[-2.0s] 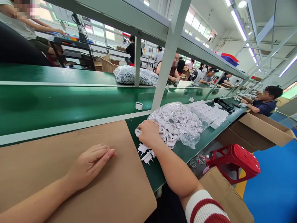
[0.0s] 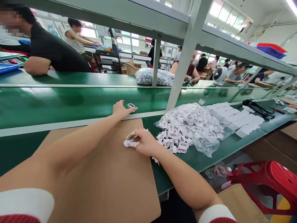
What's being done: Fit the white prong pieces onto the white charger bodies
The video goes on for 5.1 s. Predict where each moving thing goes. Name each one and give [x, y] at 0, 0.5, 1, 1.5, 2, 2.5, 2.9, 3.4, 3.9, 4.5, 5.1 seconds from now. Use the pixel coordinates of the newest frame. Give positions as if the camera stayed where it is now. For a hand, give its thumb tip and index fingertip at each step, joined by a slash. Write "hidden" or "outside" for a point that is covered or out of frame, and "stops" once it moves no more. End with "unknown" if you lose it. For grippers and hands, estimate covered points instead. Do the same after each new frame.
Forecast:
white charger body: [131, 107] [119, 129] [114, 151] [114, 153] [112, 153] [111, 153] [110, 152] [109, 155] [99, 157] [100, 156] [102, 154]
white prong piece: [129, 143] [131, 129] [102, 150] [103, 150] [104, 150] [104, 151] [99, 152] [100, 154] [91, 154] [96, 151] [99, 150]
left hand: [135, 108]/[125, 103] [125, 132]/[124, 122] [120, 155]/[123, 148] [119, 155]/[122, 153] [119, 155]/[122, 154] [119, 154]/[122, 154] [120, 155]/[124, 154] [120, 157]/[124, 155] [112, 151]/[119, 156] [109, 149]/[123, 143] [115, 156]/[123, 147]
right hand: [131, 148]/[127, 143] [136, 132]/[137, 120] [124, 146]/[116, 142] [121, 147]/[115, 149] [126, 147]/[118, 152] [126, 147]/[117, 151] [127, 148]/[118, 150] [128, 148]/[118, 151] [128, 148]/[120, 151] [120, 148]/[115, 141] [119, 149]/[114, 140]

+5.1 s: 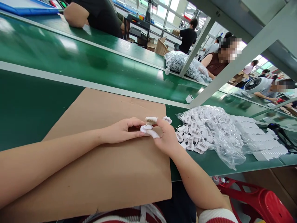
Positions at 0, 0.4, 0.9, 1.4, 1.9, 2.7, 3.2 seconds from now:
white charger body: [145, 131] [149, 131] [142, 89] [133, 76] [106, 72] stops
white prong piece: [147, 127] [151, 128] [143, 83] [135, 72] [104, 64] stops
white charger body: [189, 99] [189, 99] [189, 99] [189, 99] [177, 90] [153, 133] [145, 130]
white prong piece: [167, 120] [167, 120] [160, 128] [158, 132] [157, 130] [160, 124] [147, 126]
left hand: [145, 134]/[150, 128] [146, 135]/[149, 127] [139, 92]/[135, 89] [135, 75]/[127, 64] [179, 92]/[174, 90] [148, 136]/[154, 122] [150, 136]/[149, 133]
right hand: [149, 130]/[147, 120] [170, 123]/[166, 118] [158, 130]/[160, 128] [162, 135]/[154, 133] [164, 132]/[160, 134] [158, 127]/[156, 120] [151, 129]/[151, 125]

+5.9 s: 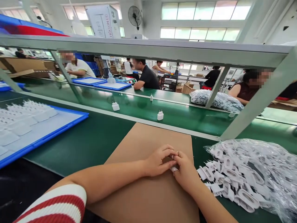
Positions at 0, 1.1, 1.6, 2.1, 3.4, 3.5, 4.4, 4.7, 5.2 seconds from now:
left hand: [176, 164]/[179, 157] [171, 167]/[172, 164] [169, 171]/[168, 167] stops
right hand: [175, 165]/[168, 159] [167, 185]/[167, 174] [168, 189]/[168, 179] [166, 183]/[164, 171] [165, 184]/[167, 176] stops

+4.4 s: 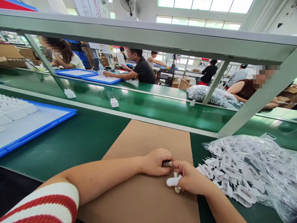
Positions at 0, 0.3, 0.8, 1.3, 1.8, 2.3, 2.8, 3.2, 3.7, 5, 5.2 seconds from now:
left hand: [169, 169]/[170, 167] [168, 169]/[169, 167] [169, 169]/[169, 167] [169, 169]/[170, 167] [169, 170]/[170, 167] [170, 169]/[170, 167] [173, 166]/[173, 164] [173, 164]/[174, 161] [175, 169]/[175, 162] [173, 165]/[174, 161] [174, 166]/[176, 159]
right hand: [165, 187]/[168, 177] [164, 187]/[165, 175] [164, 187]/[166, 176] [164, 187]/[166, 176] [164, 188]/[167, 177] [164, 188]/[167, 177] [165, 187]/[165, 172] [166, 184]/[163, 168] [166, 195]/[167, 178] [172, 192]/[173, 177] [173, 192]/[173, 176]

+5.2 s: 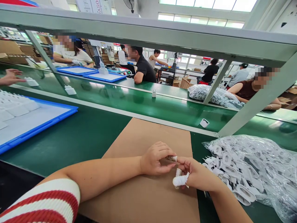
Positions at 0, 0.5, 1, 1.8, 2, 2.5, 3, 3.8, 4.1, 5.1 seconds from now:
white charger body: [204, 123] [204, 123] [204, 123] [204, 123] [184, 117] [187, 124] [177, 157] [169, 154] [169, 154] [172, 155]
white prong piece: hidden hidden hidden [203, 147] [195, 145] [189, 144] [182, 149] [172, 154] [171, 154] [174, 150]
left hand: [175, 164]/[176, 158] [175, 164]/[178, 160] [176, 160]/[178, 149] [182, 127]/[178, 121] [189, 121]/[179, 113] [183, 124]/[182, 116] [173, 167]/[174, 146] [173, 161]/[172, 158] [173, 162]/[172, 158] [175, 160]/[176, 154]
right hand: [173, 189]/[174, 174] [173, 191]/[177, 175] [182, 161]/[180, 157] [205, 152]/[196, 145] [193, 148]/[191, 139] [192, 149]/[191, 136] [183, 153]/[181, 143] [181, 157]/[174, 154] [181, 157]/[174, 155] [180, 154]/[178, 147]

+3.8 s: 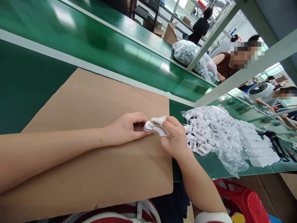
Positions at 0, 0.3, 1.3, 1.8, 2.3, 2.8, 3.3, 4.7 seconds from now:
white charger body: [148, 127] [148, 127] [151, 126] [128, 59] [113, 55] stops
white prong piece: [150, 125] [150, 124] [153, 119] [127, 53] [112, 47] stops
left hand: [152, 132]/[150, 128] [152, 133]/[151, 128] [154, 131]/[155, 123] [134, 58]/[130, 55] [148, 119]/[159, 108] [153, 130]/[156, 123] [149, 133]/[149, 128] [149, 132]/[153, 131]
right hand: [162, 127]/[153, 125] [161, 128]/[153, 126] [160, 124]/[159, 117] [153, 125]/[150, 120] [146, 132]/[144, 115] [151, 125]/[144, 131] [139, 138]/[143, 142] [186, 134]/[174, 129]

